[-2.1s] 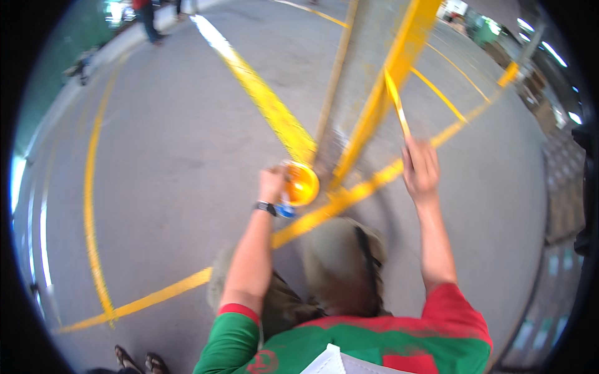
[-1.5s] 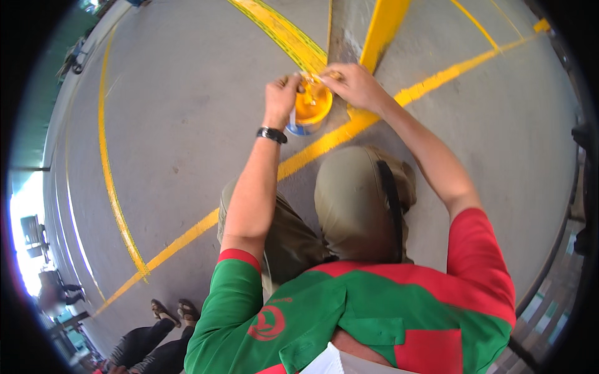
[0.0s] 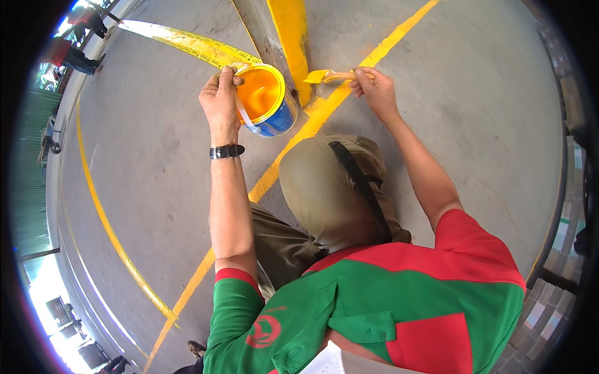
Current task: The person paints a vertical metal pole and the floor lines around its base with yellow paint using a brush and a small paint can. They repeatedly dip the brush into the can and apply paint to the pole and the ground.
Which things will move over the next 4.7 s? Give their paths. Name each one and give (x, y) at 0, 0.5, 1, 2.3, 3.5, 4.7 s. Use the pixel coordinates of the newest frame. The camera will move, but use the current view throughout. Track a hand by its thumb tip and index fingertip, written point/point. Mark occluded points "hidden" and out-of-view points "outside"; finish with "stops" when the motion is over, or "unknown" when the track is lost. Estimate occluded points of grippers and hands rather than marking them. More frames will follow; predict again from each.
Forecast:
blue can of yellow paint: (264, 98) (259, 121) (253, 130) stops
wooden-handled paintbrush: (337, 76) (333, 73) (334, 81) (328, 88) (327, 61) (327, 23)
left hand: (229, 68)/(237, 71) (234, 102)/(241, 107) (223, 115)/(232, 119) (228, 116)/(226, 130) (229, 124)/(225, 125) (237, 120)/(230, 122)
right hand: (355, 71)/(351, 72) (339, 73)/(340, 74) (339, 79)/(340, 79) (330, 85)/(332, 85) (332, 58)/(333, 59) (346, 19)/(345, 17)

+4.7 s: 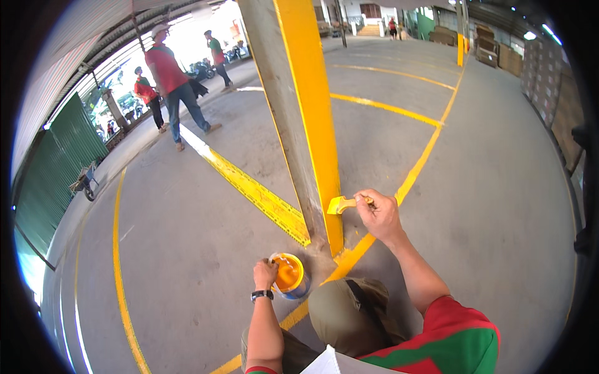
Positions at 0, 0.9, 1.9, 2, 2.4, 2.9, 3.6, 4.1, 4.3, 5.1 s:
blue can of yellow paint: (289, 275) (292, 270) (309, 249) (310, 247) (301, 261) (286, 278) stops
wooden-handled paintbrush: (349, 202) (292, 253) (353, 221) (361, 218) (359, 199) (354, 214) (357, 228) (366, 186) (354, 204) (353, 210)
left hand: (276, 262)/(269, 263) (275, 246)/(280, 251) (290, 221)/(297, 226) (288, 221)/(294, 224) (277, 239)/(282, 243) (268, 259)/(270, 264) (266, 261)/(265, 267) stops
right hand: (361, 198)/(360, 196) (293, 246)/(293, 241) (377, 219)/(371, 217) (380, 215)/(376, 215) (375, 203)/(370, 199) (360, 214)/(359, 212) (361, 221)/(363, 221) (378, 185)/(376, 181) (357, 191)/(357, 191) (359, 209)/(359, 208)

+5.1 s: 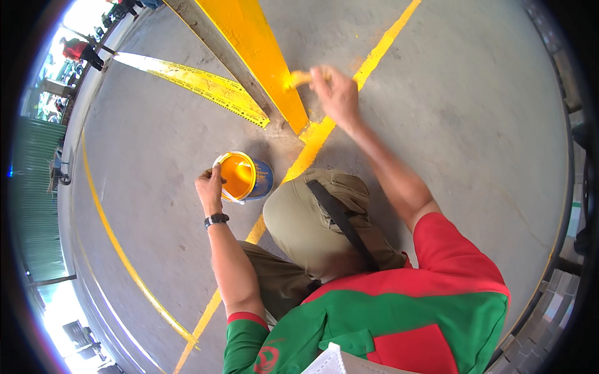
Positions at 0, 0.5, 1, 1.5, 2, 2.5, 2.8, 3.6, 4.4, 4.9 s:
wooden-handled paintbrush: (305, 79) (314, 102) (311, 4) (282, 54) (313, 138) (291, 113) (291, 133) (289, 129) (292, 133) (280, 124)
left hand: (217, 165)/(220, 172) (217, 164)/(219, 171) (218, 164)/(220, 170) (218, 163)/(220, 170) (220, 166)/(219, 171) (219, 161)/(220, 168) (222, 154)/(222, 163) (217, 150)/(219, 155) stops
right hand: (314, 76)/(314, 75) (328, 96)/(326, 98) (324, 8)/outside (295, 50)/(296, 52) (318, 138)/(320, 134) (311, 117)/(309, 110) (290, 131)/(291, 126) (283, 126)/(286, 121) (286, 129)/(288, 123) (276, 124)/(279, 119)

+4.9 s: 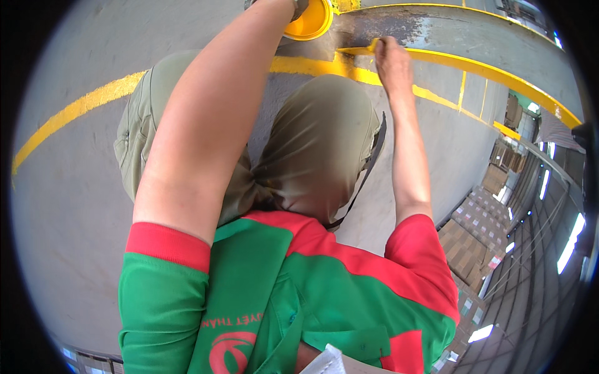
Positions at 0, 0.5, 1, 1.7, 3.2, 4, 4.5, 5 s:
blue can of yellow paint: (307, 17) (306, 17) (306, 16) (308, 18) (293, 18) (286, 11) stops
wooden-handled paintbrush: (375, 45) (404, 42) (387, 40) (410, 47) (351, 56) (355, 62) (351, 63) (365, 63)
right hand: (376, 41)/(379, 42) (410, 44)/(412, 43) (395, 41)/(397, 42) (413, 45)/(417, 45) (357, 67)/(355, 61) (354, 73)/(353, 61) (361, 69)/(356, 68) (372, 71)/(368, 68)

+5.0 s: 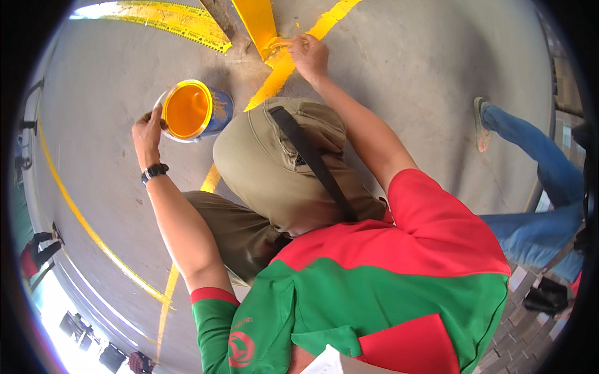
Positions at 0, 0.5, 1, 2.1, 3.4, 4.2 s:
wooden-handled paintbrush: (284, 43) (301, 19) outside hidden hidden hidden
left hand: (158, 104)/(159, 115) (158, 108)/(158, 117) (156, 118)/(151, 120) (168, 106)/(165, 108) (170, 103)/(168, 107) (176, 98)/(178, 106)
right hand: (294, 39)/(293, 39) (310, 16)/(310, 19) outside unknown

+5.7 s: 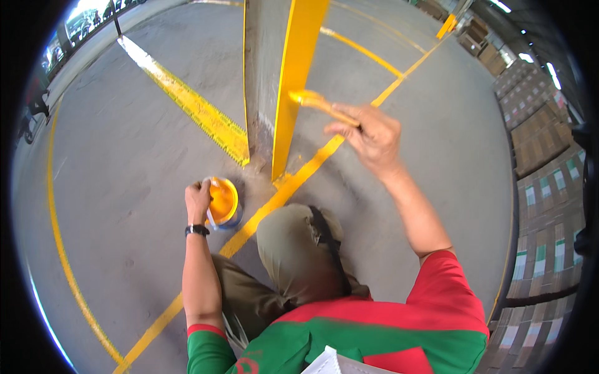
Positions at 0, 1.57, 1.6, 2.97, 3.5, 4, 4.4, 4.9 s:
blue can of yellow paint: (222, 203) (232, 161) (227, 157) (301, 87) (140, 34) hidden hidden hidden
wooden-handled paintbrush: (324, 106) (240, 157) (237, 153) (298, 93) (171, 48) (70, 71) hidden hidden
left hand: (207, 177)/(207, 188) (202, 123)/(206, 141) (197, 117)/(202, 137) (236, 51)/(232, 91) (139, 8)/(121, 69) unknown
right hand: (328, 127)/(338, 106) (244, 160)/(239, 152) (241, 157)/(236, 150) (302, 126)/(305, 94) (165, 71)/(193, 37) (47, 78)/(107, 53) unknown

